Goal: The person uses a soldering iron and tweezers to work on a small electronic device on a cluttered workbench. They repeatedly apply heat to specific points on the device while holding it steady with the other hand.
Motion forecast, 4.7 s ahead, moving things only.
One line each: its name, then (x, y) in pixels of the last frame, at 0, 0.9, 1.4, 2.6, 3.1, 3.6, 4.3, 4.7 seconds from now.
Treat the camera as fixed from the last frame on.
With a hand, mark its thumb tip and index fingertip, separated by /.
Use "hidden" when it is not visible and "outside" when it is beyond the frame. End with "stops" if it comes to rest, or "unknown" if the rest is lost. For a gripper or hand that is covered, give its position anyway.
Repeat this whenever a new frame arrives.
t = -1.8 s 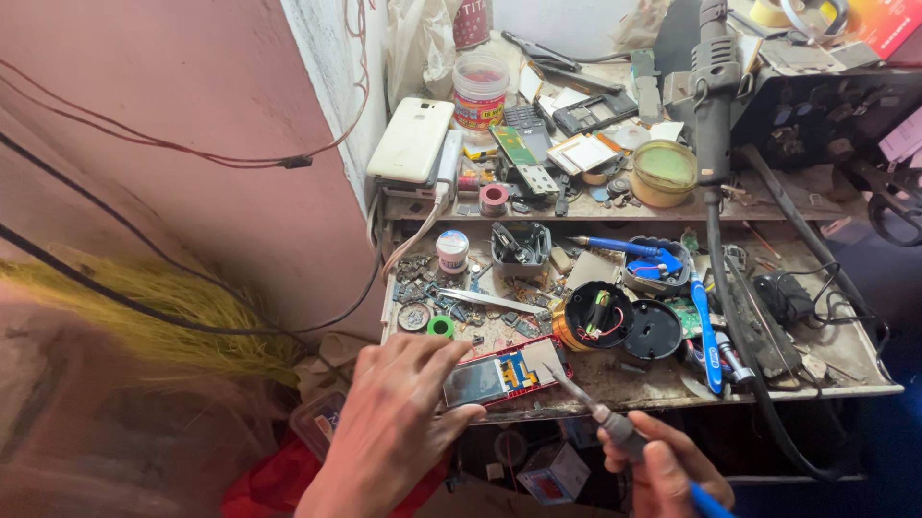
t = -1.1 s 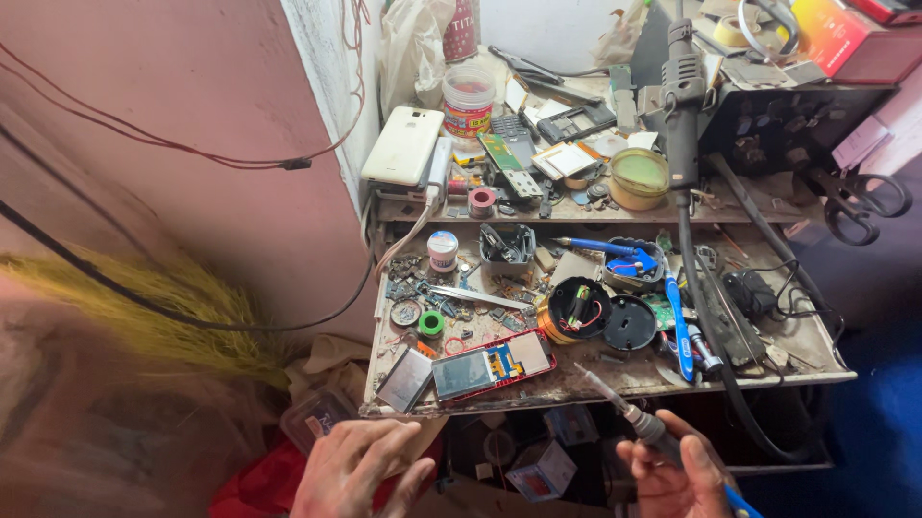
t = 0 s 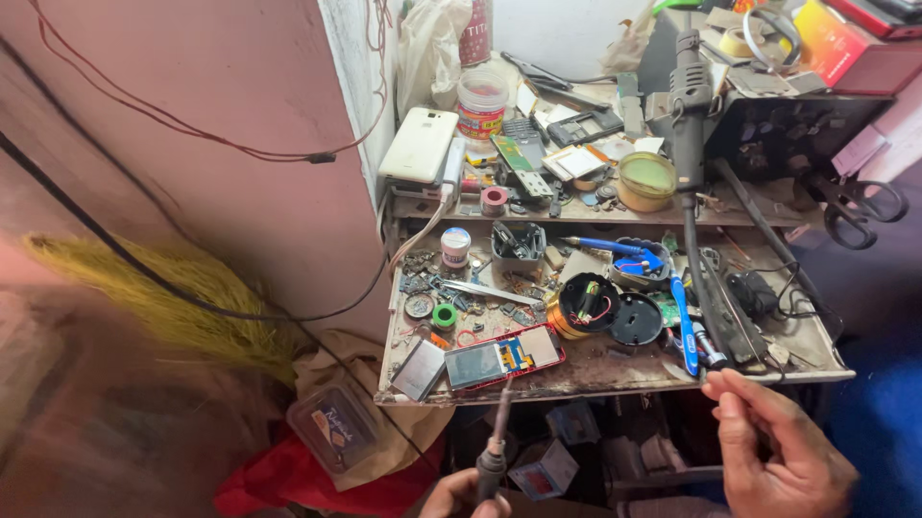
blue-handled soldering iron: (490, 468) (393, 464) (344, 462) (354, 458) (364, 456) (362, 363) (380, 317) (390, 315)
metal tweezers: (490, 292) (490, 292) (490, 292) (469, 287) (517, 191) (475, 228) (450, 277) hidden
dark blue precision screwdriver: (608, 245) (608, 245) (631, 255) (629, 289) stops
right hand: (725, 395)/(729, 372) (613, 243)/(614, 233) (620, 266)/(638, 261) (498, 290)/(502, 292) (515, 222)/(512, 206) (451, 254)/(460, 248) (463, 287)/(451, 276) (453, 289)/(451, 293)

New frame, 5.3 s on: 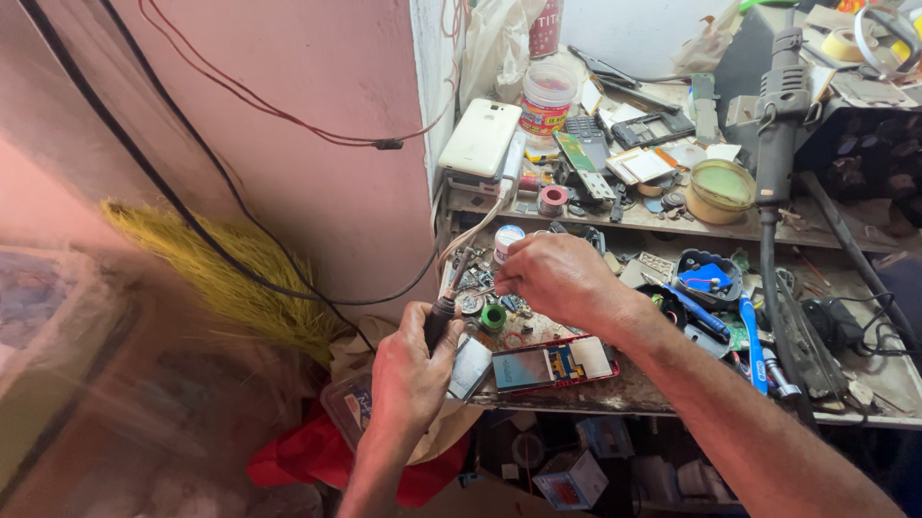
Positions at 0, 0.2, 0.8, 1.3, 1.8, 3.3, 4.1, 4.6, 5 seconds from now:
blue-handled soldering iron: (441, 314) (440, 312) (428, 317) (510, 384) (522, 376) (523, 377) (521, 377) (545, 389) (523, 402)
metal tweezers: hidden hidden (527, 298) (595, 376) (592, 385) (598, 384) (620, 400) (619, 400) (663, 406)
small phone LCD screen: (521, 368) (521, 368) (521, 368) (521, 368) (537, 372) (540, 373) (539, 374) (528, 373) (519, 372)
left hand: (459, 324)/(443, 324) (459, 323)/(443, 323) (448, 323)/(433, 321) (524, 397)/(504, 362) (537, 393)/(508, 341) (541, 393)/(509, 346) (541, 393)/(509, 344) (550, 407)/(534, 364) (535, 420)/(506, 396)
right hand: (509, 288)/(505, 287) (507, 288)/(497, 291) (545, 301)/(544, 293) (604, 396)/(601, 371) (604, 407)/(598, 381) (625, 417)/(608, 376) (632, 415)/(616, 382) (625, 412)/(612, 378) (687, 433)/(689, 404)

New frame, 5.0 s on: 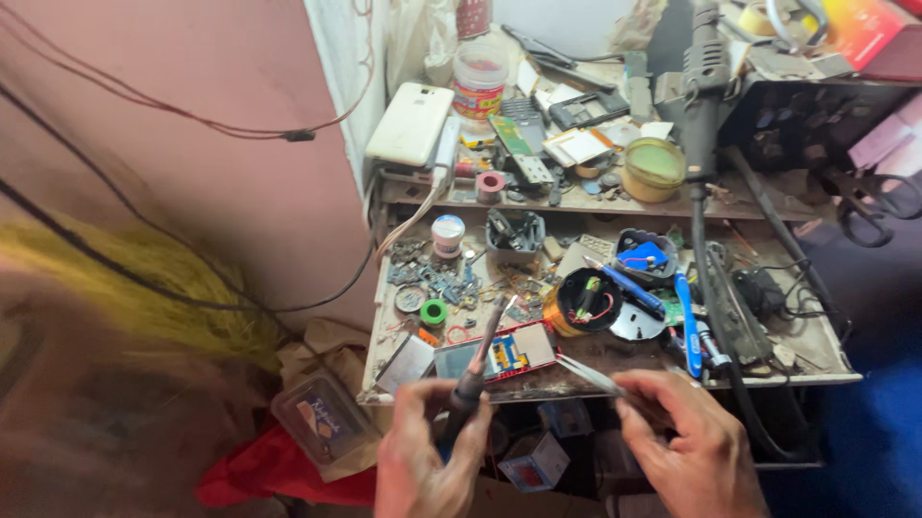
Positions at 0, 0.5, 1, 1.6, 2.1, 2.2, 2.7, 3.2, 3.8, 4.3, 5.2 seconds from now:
blue-handled soldering iron: (467, 393) (484, 424) (572, 421) (601, 420) (584, 400) (583, 399) (588, 399) (590, 400) (566, 405) (556, 410) (552, 406)
metal tweezers: (605, 383) (627, 358) stops
small phone LCD screen: (460, 361) (460, 361) (460, 361) (479, 361) stops
left hand: (479, 411)/(450, 388) (482, 466)/(432, 432) (573, 460)/(525, 423) (493, 392)/(478, 323) (485, 386)/(460, 335) (485, 382)/(461, 332) (476, 387)/(457, 342) (459, 400)/(456, 318) (481, 384)/(463, 302) (491, 383)/(468, 313) (489, 383)/(467, 319)
right hand: (625, 408)/(626, 379) (626, 390)/(633, 376) (555, 474)/(569, 455) (631, 463)/(628, 420) (602, 424)/(611, 397) (602, 425)/(611, 400) (604, 423)/(611, 395) (605, 420)/(612, 395) (578, 426)/(588, 401) (566, 434)/(575, 409) (561, 433)/(567, 404)

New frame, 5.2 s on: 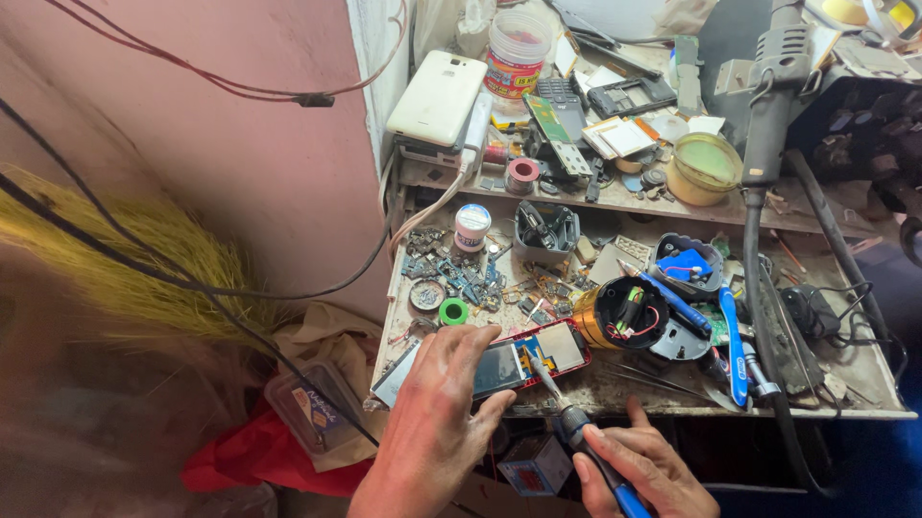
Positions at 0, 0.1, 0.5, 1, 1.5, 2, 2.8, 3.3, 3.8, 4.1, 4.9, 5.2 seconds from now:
blue-handled soldering iron: (575, 427) (575, 427) (573, 426) (583, 432) (576, 426) (583, 430) (588, 433) (585, 432) (596, 441) (593, 438) (595, 440) (600, 442)
right hand: (582, 457)/(594, 428) (583, 457)/(595, 428) (583, 458)/(595, 429) (592, 461)/(603, 436) (588, 458)/(599, 428) (593, 461)/(603, 431) (599, 464)/(607, 437) (598, 464)/(610, 437) (608, 467)/(614, 447) (608, 468)/(615, 443) (611, 467)/(617, 444) (615, 471)/(619, 449)

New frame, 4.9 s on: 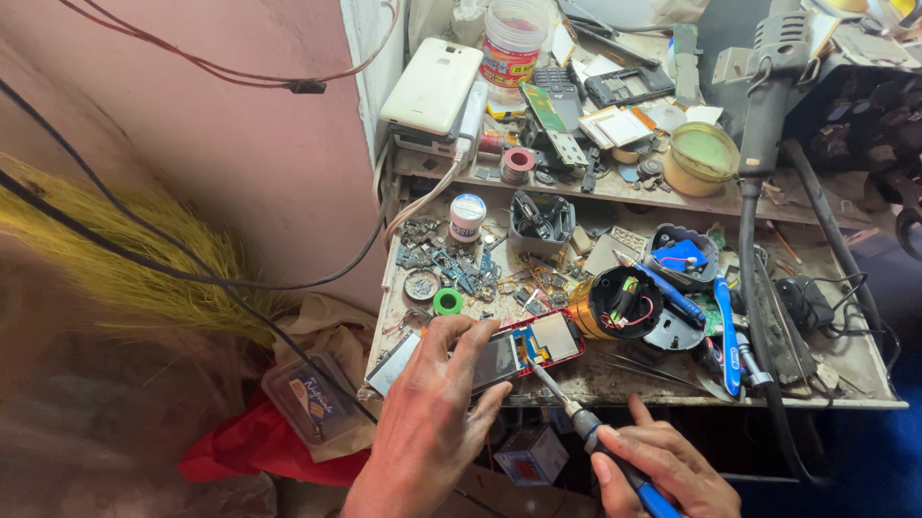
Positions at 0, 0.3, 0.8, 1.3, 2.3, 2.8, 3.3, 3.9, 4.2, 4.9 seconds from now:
blue-handled soldering iron: (588, 427) (592, 430) (614, 426) (632, 407) (615, 416) (638, 415) (598, 449) (587, 448) (598, 446) (591, 459)
small phone LCD screen: (491, 358) (494, 358) (487, 357) (499, 360) (500, 356) (470, 369) (450, 425) (451, 430) stops
left hand: (505, 390)/(491, 320) (505, 393)/(493, 322) (505, 388)/(484, 324) (508, 393)/(498, 332) (483, 399)/(494, 364) (442, 362)/(459, 347) (429, 408)/(449, 399) (434, 408)/(455, 405) stops
right hand: (603, 454)/(609, 431) (607, 458)/(611, 436) (634, 451)/(635, 426) (654, 430)/(657, 406) (637, 440)/(641, 414) (662, 442)/(665, 421) (630, 471)/(625, 438) (618, 472)/(614, 438) (628, 468)/(622, 434) (622, 479)/(614, 446)

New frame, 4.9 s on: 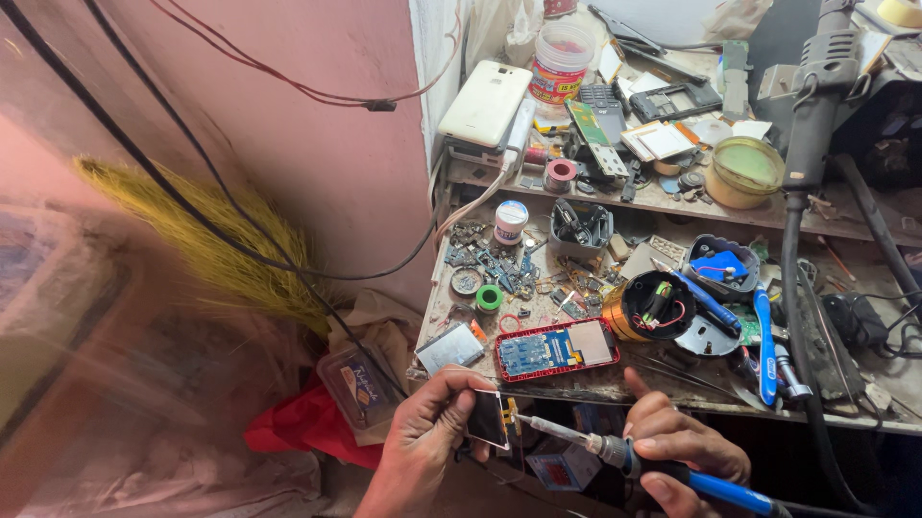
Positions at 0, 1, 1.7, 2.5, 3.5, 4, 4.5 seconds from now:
blue-handled soldering iron: (619, 455) (653, 422) (628, 425) (626, 424) (620, 423) stops
small phone LCD screen: (484, 419) (475, 396) (541, 410) (541, 419) stops
left hand: (468, 395)/(489, 396) (451, 391)/(466, 366) (523, 412)/(523, 396) (526, 420)/(522, 402) (522, 424)/(522, 410) stops
right hand: (650, 477)/(643, 444) (676, 449)/(685, 419) (646, 445)/(654, 422) (646, 447)/(651, 423) (638, 444)/(646, 423) (636, 440)/(645, 417) (633, 440)/(642, 417)

